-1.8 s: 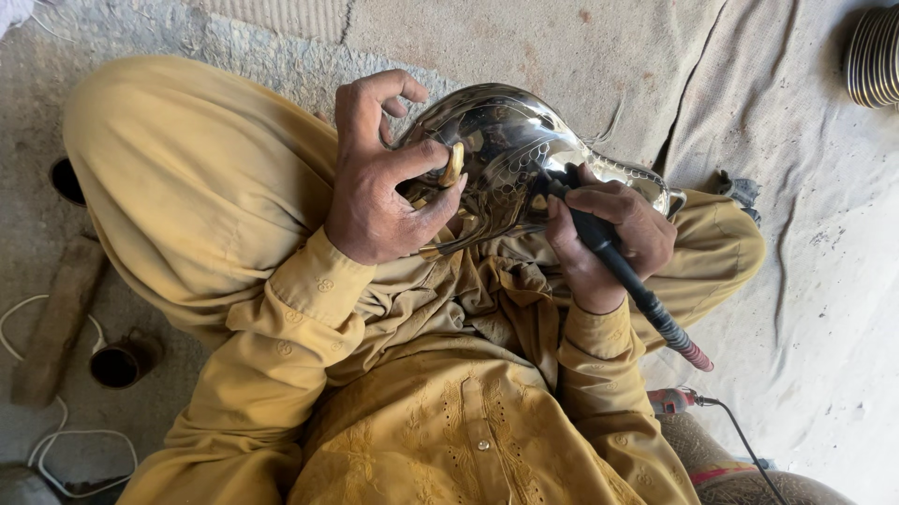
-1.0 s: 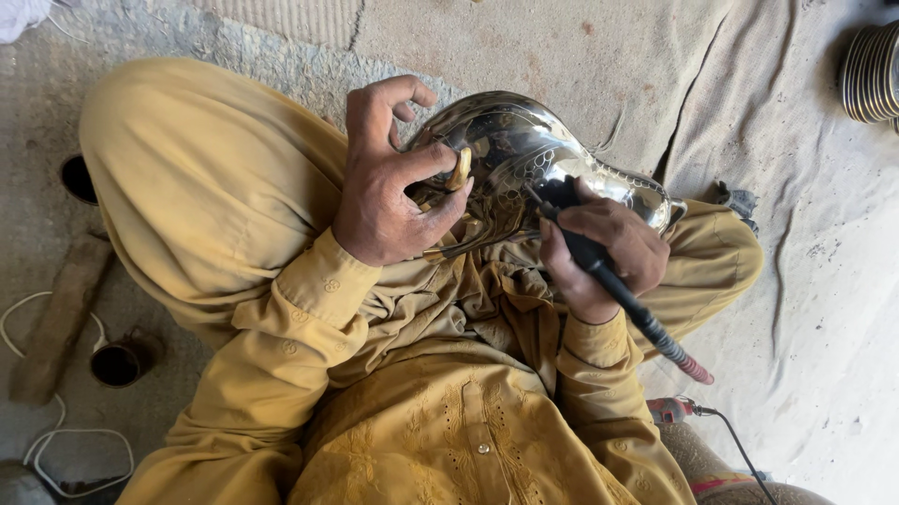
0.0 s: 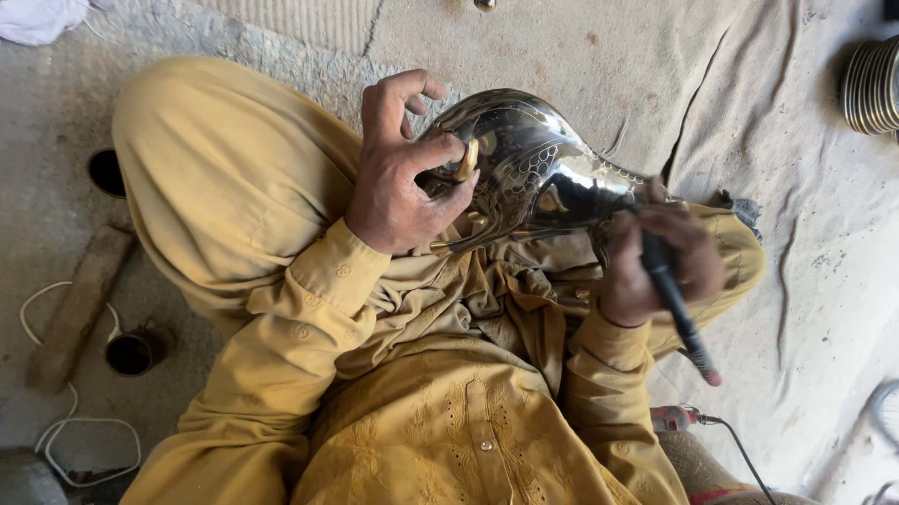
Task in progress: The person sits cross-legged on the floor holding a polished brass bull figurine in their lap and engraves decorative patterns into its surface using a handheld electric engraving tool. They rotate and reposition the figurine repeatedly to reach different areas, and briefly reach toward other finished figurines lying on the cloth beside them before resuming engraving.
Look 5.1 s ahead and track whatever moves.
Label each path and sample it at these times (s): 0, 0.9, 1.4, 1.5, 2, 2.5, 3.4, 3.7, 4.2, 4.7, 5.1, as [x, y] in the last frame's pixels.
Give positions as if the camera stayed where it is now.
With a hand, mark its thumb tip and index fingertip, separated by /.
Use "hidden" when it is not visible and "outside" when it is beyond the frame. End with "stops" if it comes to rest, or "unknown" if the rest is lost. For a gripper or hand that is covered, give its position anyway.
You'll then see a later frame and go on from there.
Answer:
polished brass bull figurine: [551, 175] [615, 235] [579, 135] [577, 107] [573, 31] [569, 32] [566, 20] [554, 15] stops
black engraving handpiece with flexible shaft: [664, 283] [756, 337] [679, 247] [655, 208] [633, 114] [634, 115] [623, 102] [620, 84] stops
left hand: [467, 179]/[463, 166] [511, 174]/[521, 135] [516, 88]/[531, 54] [514, 64]/[533, 26] [515, 14]/outside [511, 13]/outside [507, 14]/outside [500, 15]/outside stops
right hand: [634, 209]/[644, 220] [742, 261]/[746, 272] [632, 188]/[643, 197] [595, 164]/[613, 162] [570, 75]/[593, 69] [573, 80]/[592, 78] [566, 61]/[582, 55] [564, 39]/[580, 39] [552, 49]/[567, 43] [547, 51]/[564, 43] [556, 48]/[572, 45]

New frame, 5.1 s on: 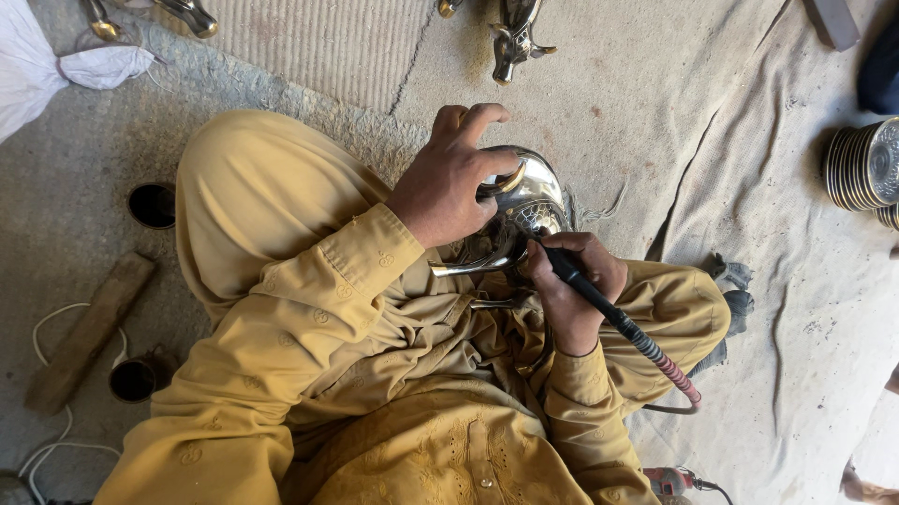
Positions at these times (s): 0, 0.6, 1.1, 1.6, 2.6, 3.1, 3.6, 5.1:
polished brass bull figurine: [534, 212] [534, 214] [538, 217] [537, 219] [542, 228] [540, 229] [541, 229] [584, 351]
black engraving handpiece with flexible shaft: [583, 286] [584, 293] [586, 298] [588, 303] [595, 310] [590, 312] [589, 315] [720, 388]
left hand: [488, 203]/[508, 171] [490, 203]/[512, 172] [492, 202]/[513, 173] [491, 203]/[511, 175] [490, 199]/[506, 182] [490, 198]/[505, 182] [490, 199]/[506, 181] [498, 422]/[496, 401]
right hand: [533, 243]/[546, 242] [532, 251]/[548, 250] [534, 261]/[547, 260] [535, 266]/[550, 268] [544, 273]/[557, 278] [536, 285]/[546, 284] [533, 287]/[544, 289] [659, 384]/[671, 379]

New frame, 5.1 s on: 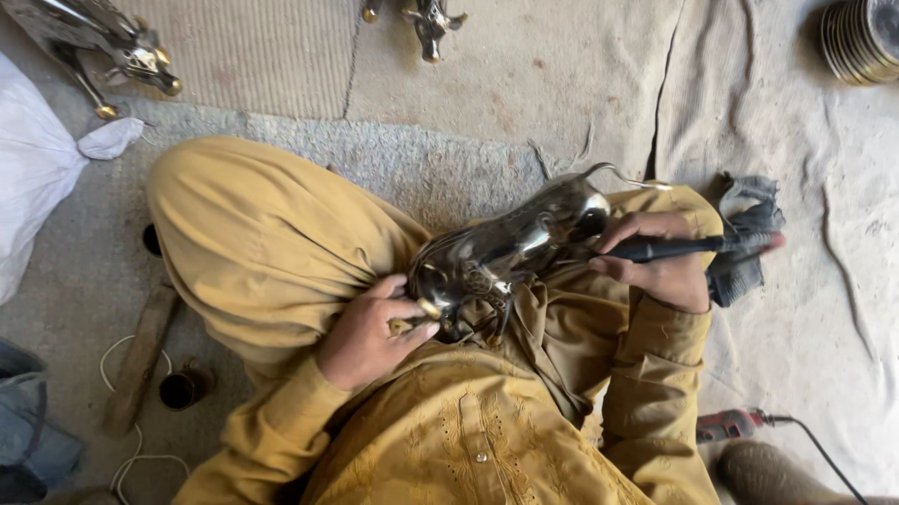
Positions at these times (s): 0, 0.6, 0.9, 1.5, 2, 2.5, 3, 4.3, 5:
polished brass bull figurine: [508, 247] [488, 254] [486, 216] [490, 199] [487, 200] stops
black engraving handpiece with flexible shaft: [655, 248] [627, 268] [627, 292] [577, 273] [581, 262] [576, 273] [565, 274] [565, 277] [557, 274]
left hand: [439, 329]/[437, 313] [541, 238]/[555, 229] [502, 159]/[522, 145] [492, 142]/[504, 132] [491, 144]/[502, 137] [488, 145]/[495, 145] stops
right hand: [596, 263]/[606, 255] [564, 282]/[572, 268] [580, 269]/[593, 266] [533, 239]/[546, 239] [539, 231]/[547, 233] [533, 244]/[544, 245] [519, 246]/[533, 249] [520, 248]/[532, 247] [512, 248]/[524, 245]

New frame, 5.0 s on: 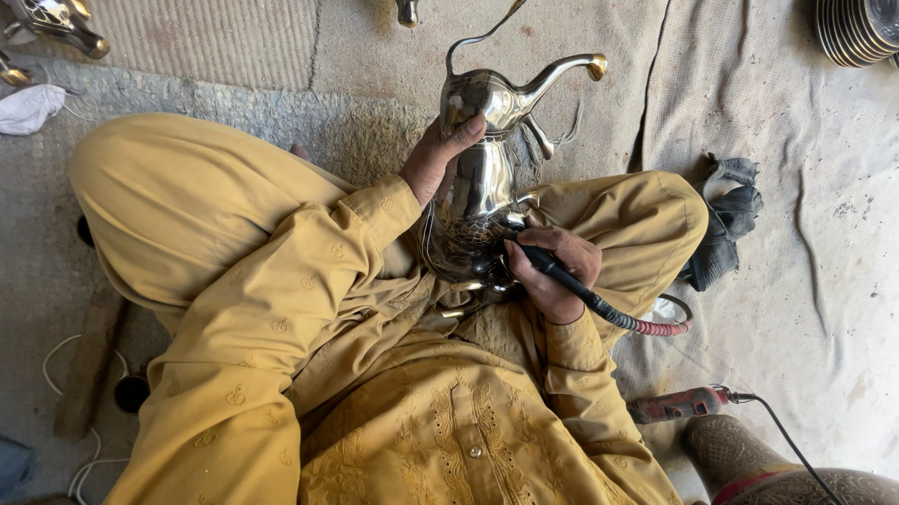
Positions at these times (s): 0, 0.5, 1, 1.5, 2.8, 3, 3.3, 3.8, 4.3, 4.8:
polished brass bull figurine: [476, 189] [475, 189] [474, 190] [475, 190] [475, 192] [476, 192] [474, 193] [470, 196] [500, 197] [492, 171]
black engraving handpiece with flexible shaft: [560, 274] [571, 277] [567, 274] [570, 274] [567, 272] [566, 274] [562, 275] [576, 281] [603, 311] [573, 260]
left hand: [476, 123]/[485, 119] [474, 125]/[482, 124] [473, 126]/[481, 126] [476, 125]/[485, 121] [477, 132]/[490, 119] [480, 131]/[491, 118] [477, 133]/[490, 118] [484, 135]/[481, 124] [470, 146]/[473, 131] [485, 127]/[474, 104]
right hand: [511, 244]/[524, 240] [524, 246]/[536, 246] [521, 241]/[533, 240] [522, 242]/[535, 239] [520, 237]/[533, 234] [521, 241]/[533, 239] [513, 246]/[524, 240] [530, 244]/[546, 243] [574, 272]/[588, 273] [537, 223]/[550, 224]

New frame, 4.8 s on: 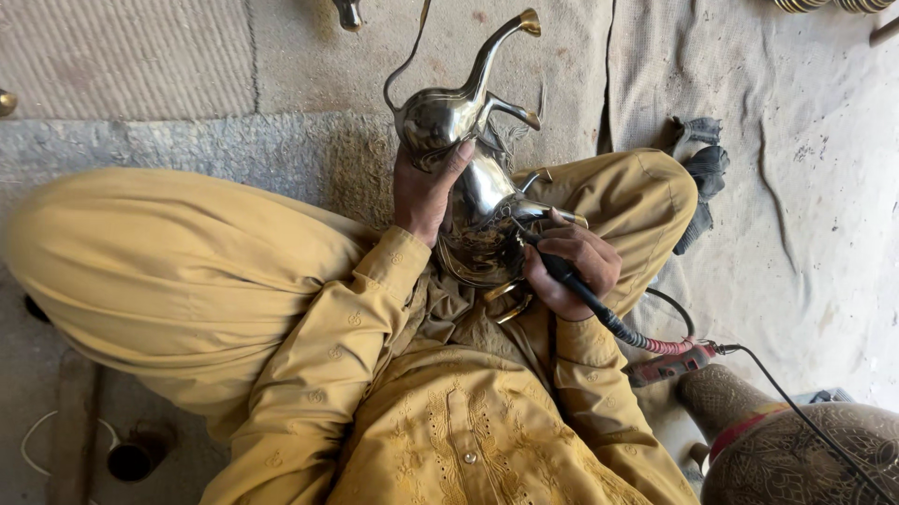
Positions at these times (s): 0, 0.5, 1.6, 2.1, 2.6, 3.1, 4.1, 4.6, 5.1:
polished brass bull figurine: [478, 192] [479, 181] [483, 177] [483, 178] [480, 177] [465, 187] [473, 254] stops
black engraving handpiece with flexible shaft: [573, 282] [573, 264] [584, 255] [581, 258] [621, 252] [622, 306] [491, 347] [487, 344] [474, 353]
left hand: [466, 150]/[450, 123] [466, 143]/[446, 119] [468, 139]/[447, 112] [467, 139]/[445, 112] [440, 137]/[449, 116] [416, 122]/[474, 135] [507, 193]/[522, 230] stops
right hand: [532, 246]/[546, 247] [530, 230]/[544, 229] [541, 220]/[554, 217] [541, 221]/[554, 220] [574, 216]/[590, 217] [588, 300]/[604, 291] [433, 313]/[450, 305] [438, 303]/[451, 298] [415, 322]/[430, 317]

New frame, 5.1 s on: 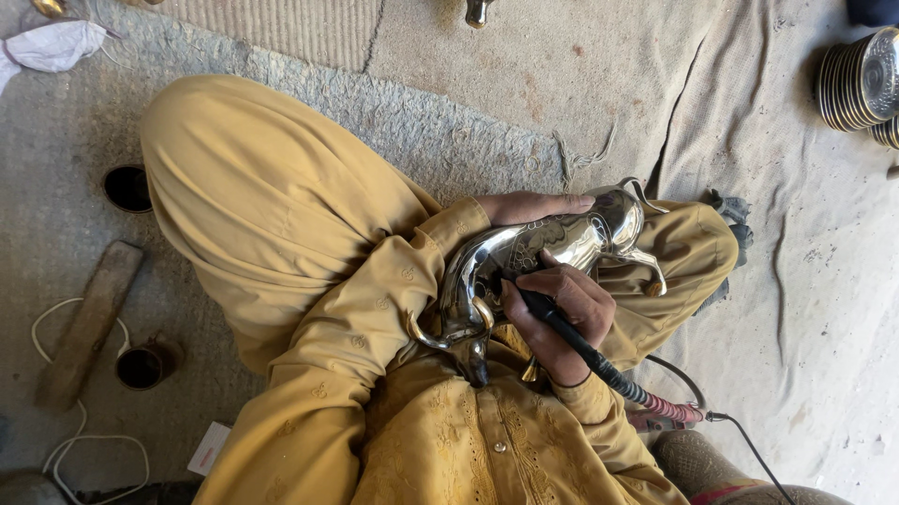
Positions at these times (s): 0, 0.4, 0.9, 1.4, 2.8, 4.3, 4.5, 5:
right hand: [506, 284]/[524, 282] [496, 302]/[511, 295] [495, 312]/[509, 308] [510, 313]/[525, 316] [507, 308]/[520, 307] [497, 308]/[507, 305] [497, 314]/[507, 310] [504, 305]/[513, 305]

